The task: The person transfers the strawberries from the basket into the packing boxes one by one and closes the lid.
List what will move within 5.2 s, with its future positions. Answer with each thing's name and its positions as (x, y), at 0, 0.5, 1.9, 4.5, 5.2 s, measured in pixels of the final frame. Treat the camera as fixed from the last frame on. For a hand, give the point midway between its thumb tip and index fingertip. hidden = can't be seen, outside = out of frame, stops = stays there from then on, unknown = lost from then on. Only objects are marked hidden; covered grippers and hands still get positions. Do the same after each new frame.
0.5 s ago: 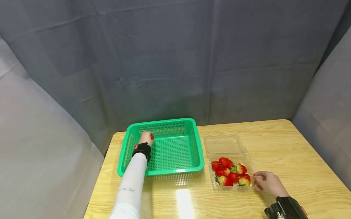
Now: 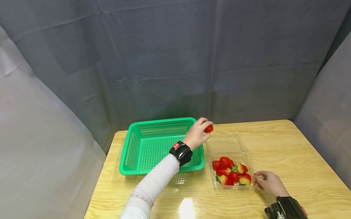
clear plastic box with hinged lid: (230, 163) (230, 163) (231, 163) (238, 170) (238, 172)

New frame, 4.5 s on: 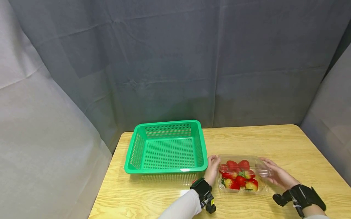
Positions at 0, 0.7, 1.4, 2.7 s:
left hand: (222, 155) (224, 179) (225, 183) (225, 184)
right hand: (266, 159) (264, 169) (266, 182) (266, 185)

